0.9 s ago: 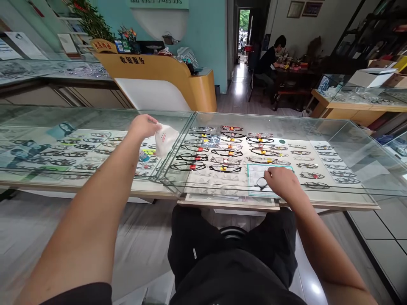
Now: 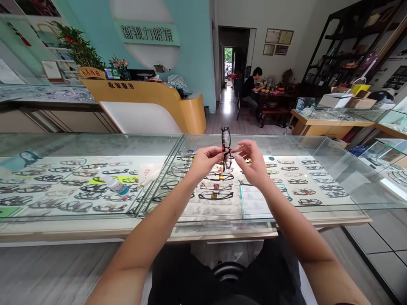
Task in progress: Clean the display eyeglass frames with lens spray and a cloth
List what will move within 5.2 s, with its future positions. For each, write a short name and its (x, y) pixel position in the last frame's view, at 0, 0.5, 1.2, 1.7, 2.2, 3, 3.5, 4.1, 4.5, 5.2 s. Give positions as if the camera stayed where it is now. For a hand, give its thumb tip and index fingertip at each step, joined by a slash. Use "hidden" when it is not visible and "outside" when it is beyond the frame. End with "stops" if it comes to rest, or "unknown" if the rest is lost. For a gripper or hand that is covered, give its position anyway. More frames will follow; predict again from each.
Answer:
black round eyeglasses with white label: (226, 147) (231, 148) (236, 151) (233, 145) (244, 141) (245, 138) (242, 140) stops
black eyeglasses with red tag: (172, 185) (172, 185) (172, 185) (172, 185) (172, 185) (172, 185) (172, 185) (172, 185) (183, 184) (186, 170)
thin-rimmed eyeglasses with red tag: (177, 174) (177, 174) (177, 174) (177, 174) (177, 174) (177, 174) (177, 174) (177, 174) (177, 174) (191, 163)
thin dark eyeglasses with yellow tag: (190, 161) (190, 161) (190, 161) (190, 161) (190, 161) (191, 160) (192, 158) (193, 152) stops
left hand: (229, 155)/(228, 154) (230, 151)/(227, 153) (193, 132)/(205, 139) (229, 152)/(226, 151) (224, 149)/(218, 148) (185, 166)/(186, 166) (187, 162)/(188, 163) (188, 157)/(190, 153) (179, 187)/(178, 185) (183, 179)/(180, 179)
right hand: (233, 156)/(232, 148) (232, 148)/(232, 152) (237, 149)/(238, 153) (232, 149)/(233, 149) (240, 141)/(241, 143) (244, 140)/(244, 141) (243, 141)/(243, 141) (241, 142)/(242, 141) (241, 144)/(243, 142) (242, 143)/(245, 143)

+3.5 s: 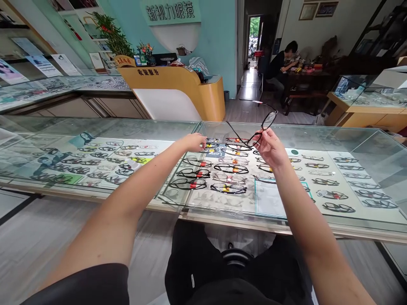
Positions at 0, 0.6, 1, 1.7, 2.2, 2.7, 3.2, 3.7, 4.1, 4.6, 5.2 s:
black eyeglasses with red tag: (189, 185) (189, 185) (189, 185) (189, 185) (194, 174) (197, 167) (196, 166) stops
black eyeglasses with red tag: (193, 174) (193, 174) (195, 173) (199, 160) stops
thin-rimmed eyeglasses with red tag: (198, 163) (198, 163) (198, 163) (204, 153) stops
dark eyeglasses with yellow tag: (228, 189) (228, 189) (228, 189) (228, 189) (228, 189) (228, 189) (228, 189) (228, 189) (228, 189) (230, 185) (233, 173)
black eyeglasses with orange-yellow tag: (231, 169) (231, 169) (231, 169) (231, 169) (231, 169) (231, 169) (231, 169) (231, 169) (231, 169) (231, 169) (237, 159)
thin eyeglasses with orange tag: (236, 153) (236, 153) (236, 153) (236, 153) (236, 153) (236, 153) (234, 152) (235, 147) stops
left hand: (202, 150)/(203, 151) (202, 145)/(205, 141) (193, 175)/(193, 173) (196, 168)/(194, 167) (192, 172)/(191, 174) (201, 162)/(203, 161) (234, 159)/(233, 157) (237, 154)/(237, 148) (241, 156)/(239, 149) (230, 186)/(229, 179) (232, 172)/(231, 168)
right hand: (263, 132)/(263, 132) (260, 133)/(261, 132) (260, 135)/(262, 133) (261, 134)/(264, 135) (265, 133)/(268, 134) (268, 131)/(270, 133) (269, 131)/(270, 132) stops

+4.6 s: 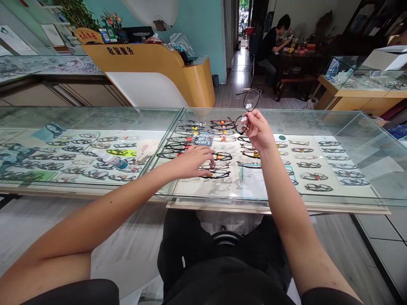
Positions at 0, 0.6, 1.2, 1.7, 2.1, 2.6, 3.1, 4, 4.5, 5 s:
small lens spray bottle: (117, 164) (117, 164) (117, 164) (112, 163) (108, 161) (166, 188) (211, 211) (199, 109) (209, 120) (190, 121)
black round eyeglasses with white label: (247, 112) (248, 111) (247, 111) (238, 119) (236, 122) (261, 134) (259, 136) (233, 105) (228, 116) (219, 118)
dark eyeglasses with yellow tag: (213, 174) (217, 161) stops
black eyeglasses with orange-yellow tag: (218, 156) (221, 147) stops
left hand: (212, 174)/(212, 167) (216, 160)/(215, 156) (219, 131)/(217, 130) (129, 148)/(131, 158) (127, 150)/(119, 154) (180, 195)/(175, 198) (219, 217)/(212, 216) (206, 107)/(207, 113) (210, 113)/(216, 117) (170, 97)/(195, 130)
right hand: (248, 114)/(251, 117) (249, 112)/(253, 117) (249, 113)/(251, 117) (234, 123)/(241, 124) (231, 126)/(240, 127) (254, 146)/(264, 140) (255, 149)/(264, 143) (229, 109)/(237, 110) (223, 119)/(231, 121) (216, 123)/(225, 124)

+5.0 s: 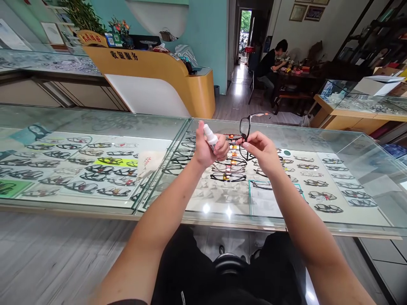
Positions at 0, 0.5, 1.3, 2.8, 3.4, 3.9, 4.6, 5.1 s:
cream cleaning cloth with red print: (148, 164) (148, 164) (148, 164) (148, 164) (148, 164) (152, 164) (161, 126) (231, 133)
small lens spray bottle: (212, 139) (222, 146) (232, 153) (119, 151) (88, 170) (96, 170) stops
black round eyeglasses with white label: (244, 138) (236, 144) (251, 136) (253, 137) (252, 141) (254, 139) (259, 137) (255, 139)
left hand: (196, 115)/(214, 148) (223, 130)/(221, 155) (239, 142)/(226, 162) (131, 157)/(121, 155) (109, 168)/(87, 162) (162, 148)/(147, 150) (150, 119)/(143, 113) (239, 131)/(227, 128)
right hand: (243, 144)/(247, 144) (236, 150)/(240, 151) (251, 137)/(254, 141) (254, 140)/(257, 141) (253, 144)/(256, 143) (256, 142)/(259, 142) (262, 140)/(263, 142) (259, 142)/(260, 143)

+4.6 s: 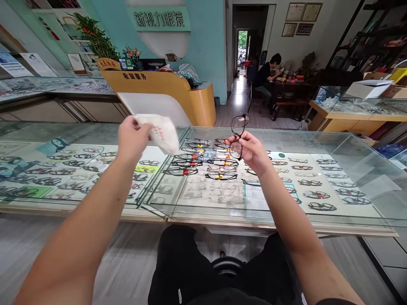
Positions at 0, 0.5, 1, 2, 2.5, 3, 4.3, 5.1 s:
cream cleaning cloth with red print: (162, 133) (217, 136) (219, 138) (219, 141) (226, 133) (237, 130) (215, 107) (219, 112)
black round eyeglasses with white label: (237, 137) (234, 139) (235, 139) (234, 139) (232, 142) (238, 138) (219, 110) (223, 113)
left hand: (152, 128)/(147, 124) (222, 134)/(214, 132) (223, 134)/(213, 133) (221, 133)/(214, 132) (233, 130)/(223, 130) (241, 125)/(231, 127) (222, 100)/(220, 104) (221, 95)/(219, 106)
right hand: (238, 139)/(242, 141) (236, 141)/(240, 143) (236, 140)/(240, 142) (235, 141)/(237, 143) (232, 143)/(233, 145) (238, 138)/(238, 141) (217, 106)/(218, 118) (220, 111)/(227, 125)

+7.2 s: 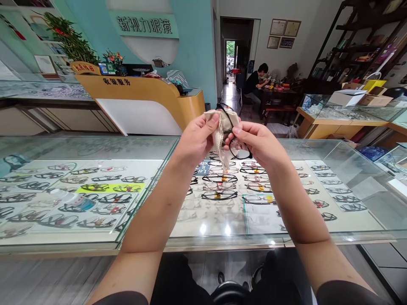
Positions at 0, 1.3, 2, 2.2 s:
black round eyeglasses with white label: (232, 133) (234, 131) (242, 119) (252, 113)
left hand: (226, 111)/(229, 118) (235, 121)/(229, 113) (215, 104)/(228, 113) (219, 109)/(228, 121)
right hand: (228, 128)/(231, 141) (232, 126)/(232, 141) (242, 112)/(237, 125) (257, 104)/(249, 118)

